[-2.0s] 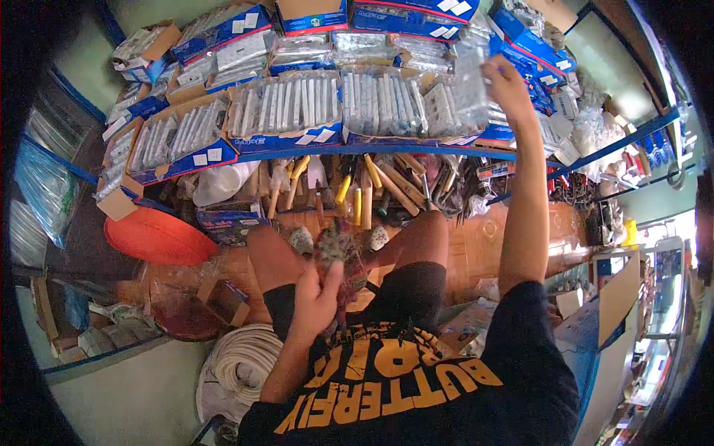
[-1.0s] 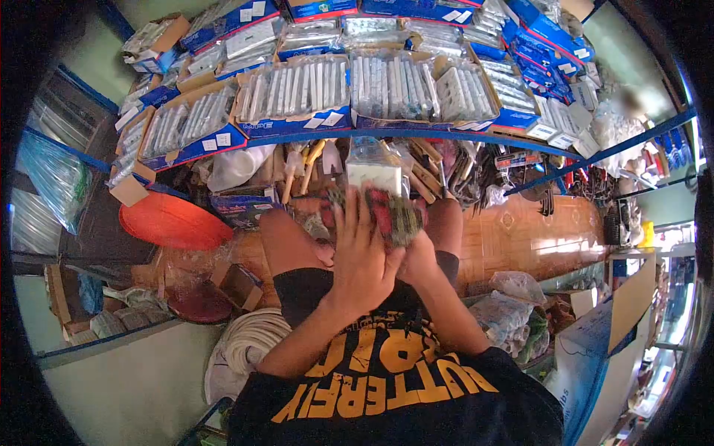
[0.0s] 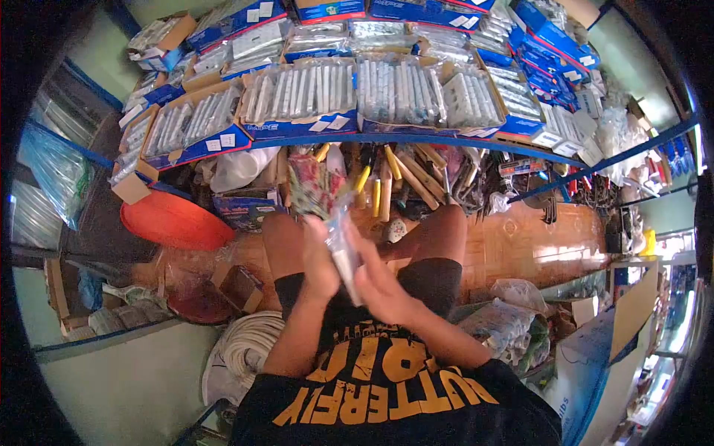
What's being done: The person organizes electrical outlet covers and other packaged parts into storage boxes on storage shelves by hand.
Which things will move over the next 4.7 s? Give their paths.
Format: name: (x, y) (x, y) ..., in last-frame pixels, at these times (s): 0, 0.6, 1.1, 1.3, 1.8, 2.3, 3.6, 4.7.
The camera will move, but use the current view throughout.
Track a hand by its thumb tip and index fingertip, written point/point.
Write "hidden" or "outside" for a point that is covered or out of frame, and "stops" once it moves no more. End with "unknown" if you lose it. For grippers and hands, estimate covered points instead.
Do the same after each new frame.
red and green plaid cloth: (316, 187) (377, 275) (358, 268) (344, 263) (355, 250) (357, 253) (338, 229) (377, 216)
bagged white one-hole outlet cover: (344, 254) (416, 267) (454, 81) (448, 91) (441, 98) (437, 97) hidden hidden
bagged white three-hole outlet cover: (457, 100) (457, 100) hidden hidden hidden hidden (472, 154) (398, 257)
left hand: (315, 225)/(343, 218) (396, 291)/(383, 276) (366, 273)/(355, 266) (353, 268)/(344, 263) (365, 260)/(353, 247) (367, 261)/(359, 254) (334, 245)/(338, 222) (394, 244)/(373, 206)
right hand: (358, 268)/(349, 227) (429, 274)/(420, 261) (454, 74)/(467, 76) (443, 83)/(452, 77) (437, 80)/(451, 95) (422, 65)/(433, 87) (513, 156)/(500, 155) (405, 253)/(388, 235)

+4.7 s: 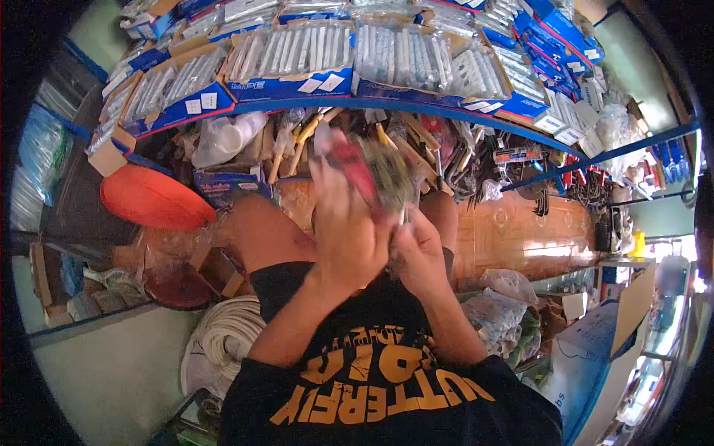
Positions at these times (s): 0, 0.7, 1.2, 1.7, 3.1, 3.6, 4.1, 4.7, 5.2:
red and green plaid cloth: (374, 176) (341, 146) (381, 210) (355, 214) (338, 252) (416, 189) (381, 179) (363, 273) (335, 174)
bagged white three-hole outlet cover: (396, 229) (379, 228) (407, 187) (490, 99) hidden hidden hidden hidden hidden
bagged white three-hole outlet cover: (465, 75) (465, 75) (465, 75) hidden (490, 58) (414, 143) (386, 156) (368, 203) (374, 229)
left hand: (393, 211)/(370, 165) (355, 184)/(337, 154) (409, 247)/(391, 222) (369, 225)/(359, 217) (316, 231)/(339, 222) (414, 233)/(405, 191) (387, 223)/(372, 179) (349, 230)/(356, 211) (355, 217)/(327, 181)
right hand: (404, 224)/(384, 203) (378, 229)/(362, 215) (414, 197)/(412, 166) (508, 81)/(508, 87) (494, 46)/(504, 47) (452, 177)/(421, 159) (410, 202)/(383, 187) (392, 200)/(400, 171) (389, 226)/(354, 219)

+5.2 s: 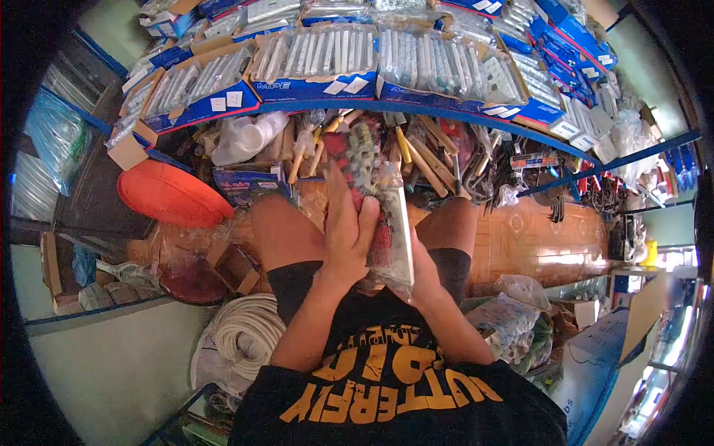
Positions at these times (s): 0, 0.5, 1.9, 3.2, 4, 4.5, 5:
red and green plaid cloth: (361, 173) (431, 251) (395, 248) (362, 226) (375, 106) (351, 231) (339, 198)
bagged white three-hole outlet cover: (396, 229) (465, 179) (481, 69) hidden hidden hidden hidden
bagged white two-hole outlet cover: (499, 81) (499, 81) hidden (488, 112) (406, 193) (379, 212) (394, 199)
left hand: (380, 215)/(353, 180) (421, 281)/(420, 251) (395, 262)/(393, 243) (347, 231)/(330, 188) (391, 158)/(380, 119) (346, 164)/(338, 180) (319, 182)/(321, 169)
right hand: (412, 226)/(377, 218) (473, 181)/(465, 167) (480, 74)/(482, 77) (520, 117)/(517, 124) (389, 220)/(386, 174) (372, 227)/(366, 205) (400, 180)/(388, 171)

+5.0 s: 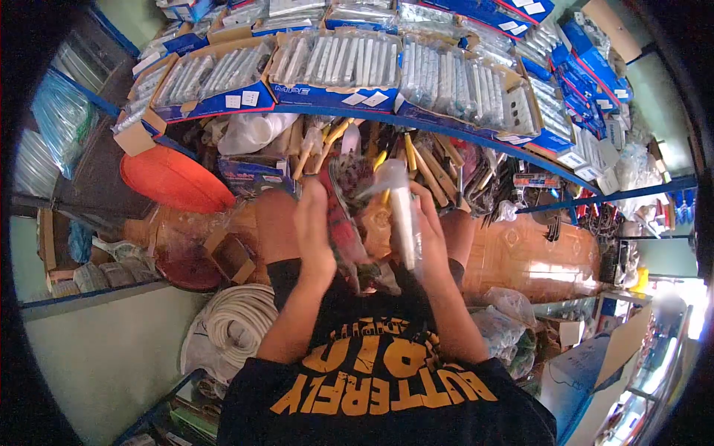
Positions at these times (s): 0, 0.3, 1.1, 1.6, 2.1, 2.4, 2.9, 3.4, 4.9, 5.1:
red and green plaid cloth: (351, 217) (378, 213) (403, 216) (382, 249) (380, 241) (393, 243) (376, 262) (388, 256) (358, 216) (407, 216)
bagged white two-hole outlet cover: (402, 217) (426, 208) (452, 191) (437, 183) (419, 200) (430, 195) (544, 121) (507, 101) hidden hidden
bagged white multi-hole outlet cover: (518, 109) (518, 109) (518, 109) (518, 109) (518, 109) (518, 109) hidden hidden (527, 143) (423, 189)
left hand: (335, 201)/(335, 185) (406, 255)/(388, 220) (422, 259)/(410, 225) (368, 230)/(365, 203) (376, 229)/(375, 211) (393, 234)/(391, 218) (367, 236)/(374, 233) (384, 233)/(388, 229) (355, 232)/(366, 217) (423, 260)/(421, 224)
right hand: (410, 204)/(400, 192) (413, 214)/(388, 198) (442, 190)/(414, 172) (440, 201)/(446, 186) (412, 224)/(427, 204) (430, 216)/(443, 197) (548, 125)/(556, 123) (497, 89)/(506, 88) (549, 165)/(546, 164) (450, 223)/(438, 225)

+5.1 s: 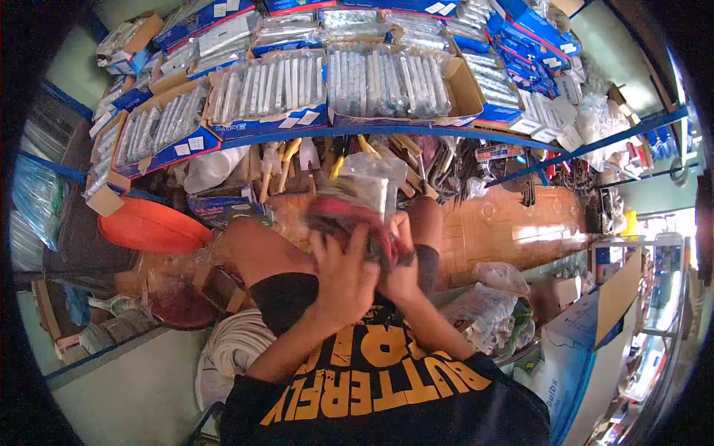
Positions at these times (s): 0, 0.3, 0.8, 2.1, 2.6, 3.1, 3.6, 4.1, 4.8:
red and green plaid cloth: (351, 226) (354, 228) (316, 218) (304, 248) (327, 266) (309, 262) (314, 265) (279, 265) (311, 266)
bagged white multi-hole outlet cover: (366, 195) (348, 199) (339, 260) (354, 229) (369, 238) (352, 263) (340, 262) (320, 241) (344, 248)
left hand: (375, 264)/(367, 230) (384, 260)/(383, 226) (323, 231)/(317, 225) (345, 277)/(339, 248) (327, 299)/(334, 270) (329, 285)/(291, 239) (315, 279)/(306, 242) (289, 260)/(286, 239) (330, 271)/(315, 238)
right hand: (396, 222)/(386, 227) (393, 233)/(368, 222) (347, 257)/(338, 248) (365, 252)/(366, 219) (374, 233)/(384, 214) (367, 261)/(363, 246) (365, 266)/(344, 251) (340, 253)/(342, 232) (367, 247)/(360, 231)

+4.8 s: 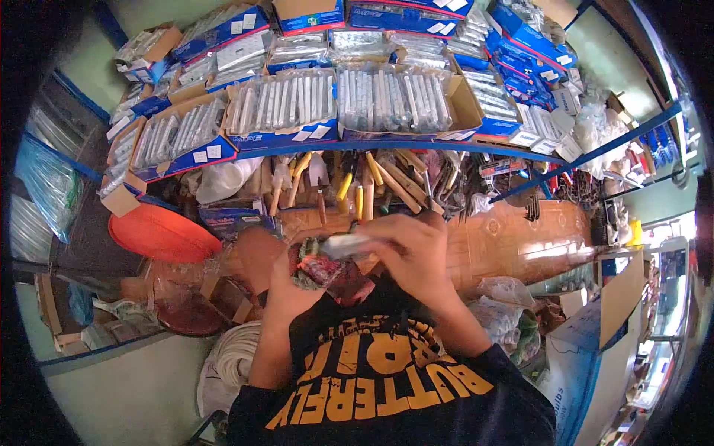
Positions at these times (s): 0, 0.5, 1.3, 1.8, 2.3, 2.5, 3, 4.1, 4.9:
red and green plaid cloth: (320, 265) (308, 265) (291, 263) (332, 290) (306, 282) (303, 272) (303, 268) (340, 253) (328, 255)
bagged white multi-hole outlet cover: (351, 244) (368, 223) (366, 239) (378, 260) (526, 123) (503, 92) (448, 94) (448, 101) (448, 101)
left hand: (338, 271)/(325, 239) (318, 260)/(314, 245) (297, 258)/(278, 237) (352, 298)/(340, 279) (316, 290)/(300, 270) (304, 277)/(284, 257) (300, 269)/(285, 253) (294, 231)/(321, 213) (282, 237)/(305, 217)
right hand: (372, 244)/(366, 228) (413, 209)/(407, 203) (382, 261)/(380, 249) (384, 283)/(385, 263) (548, 130)/(535, 125) (509, 82)/(520, 89) (448, 81)/(459, 86) (512, 112)/(510, 107) (508, 114)/(508, 110)

